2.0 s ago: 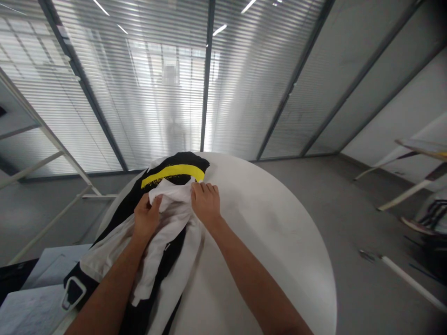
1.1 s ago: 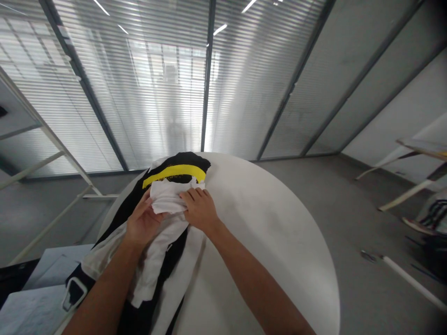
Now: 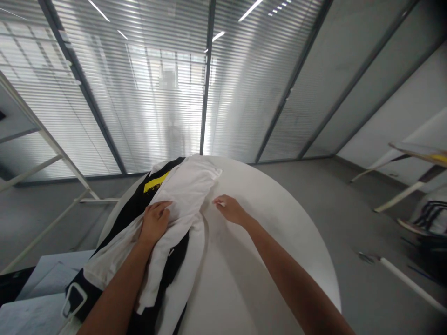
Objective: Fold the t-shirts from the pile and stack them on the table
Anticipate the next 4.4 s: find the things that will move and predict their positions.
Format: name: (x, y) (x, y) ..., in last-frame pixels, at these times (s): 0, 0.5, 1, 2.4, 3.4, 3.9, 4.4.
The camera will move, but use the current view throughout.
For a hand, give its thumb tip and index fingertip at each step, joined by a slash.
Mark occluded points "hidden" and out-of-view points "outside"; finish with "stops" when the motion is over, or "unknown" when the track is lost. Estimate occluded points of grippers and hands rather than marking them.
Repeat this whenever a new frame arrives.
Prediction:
white t-shirt: (170, 216) (158, 228) (162, 226) stops
left hand: (167, 209)/(173, 204) (203, 225)/(208, 214) (230, 255)/(232, 234) unknown
right hand: (218, 204)/(212, 205) (254, 235)/(248, 219) (246, 246)/(245, 223) stops

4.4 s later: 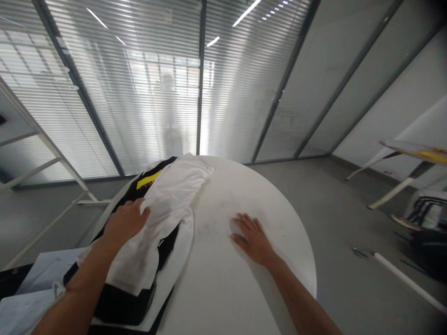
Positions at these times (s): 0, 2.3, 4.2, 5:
white t-shirt: (155, 219) (210, 253) (209, 227) (205, 230)
right hand: (234, 236)/(233, 220) (280, 275)/(276, 279) (266, 191)/(270, 186) (244, 192)/(245, 186)

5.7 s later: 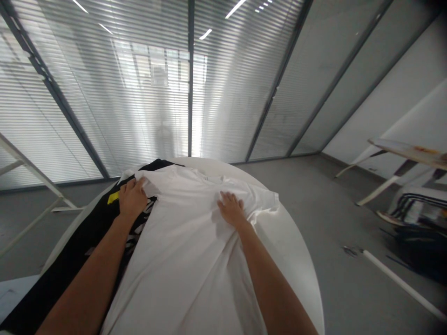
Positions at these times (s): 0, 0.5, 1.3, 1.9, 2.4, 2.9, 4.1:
white t-shirt: (192, 247) (191, 250) (186, 260) stops
left hand: (142, 188)/(144, 178) (147, 191)/(148, 182) (144, 211)/(140, 198) (144, 211)/(141, 198) (144, 211)/(141, 199) (161, 219)/(167, 207) (159, 197)/(161, 198)
right hand: (220, 201)/(223, 192) (220, 206)/(220, 197) (200, 230)/(200, 216) unknown

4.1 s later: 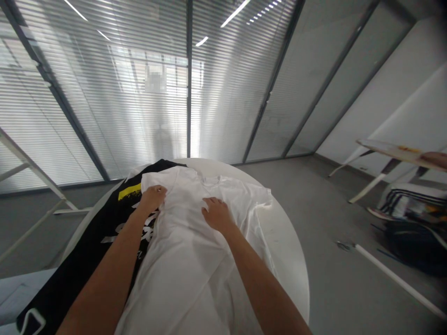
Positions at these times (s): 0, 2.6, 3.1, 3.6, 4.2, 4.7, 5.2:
white t-shirt: (190, 246) (195, 239) (195, 238) (196, 236) (197, 238) stops
left hand: (164, 193)/(166, 194) (143, 183)/(141, 176) unknown

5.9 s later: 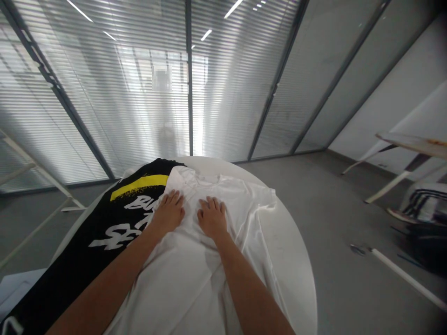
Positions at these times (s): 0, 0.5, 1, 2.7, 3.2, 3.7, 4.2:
white t-shirt: (196, 247) (196, 247) (200, 245) (206, 244) stops
left hand: (182, 208)/(185, 197) (187, 215)/(188, 204) stops
right hand: (200, 211)/(201, 200) (201, 211)/(200, 201) (241, 192)/(237, 187) (269, 195)/(266, 193) unknown

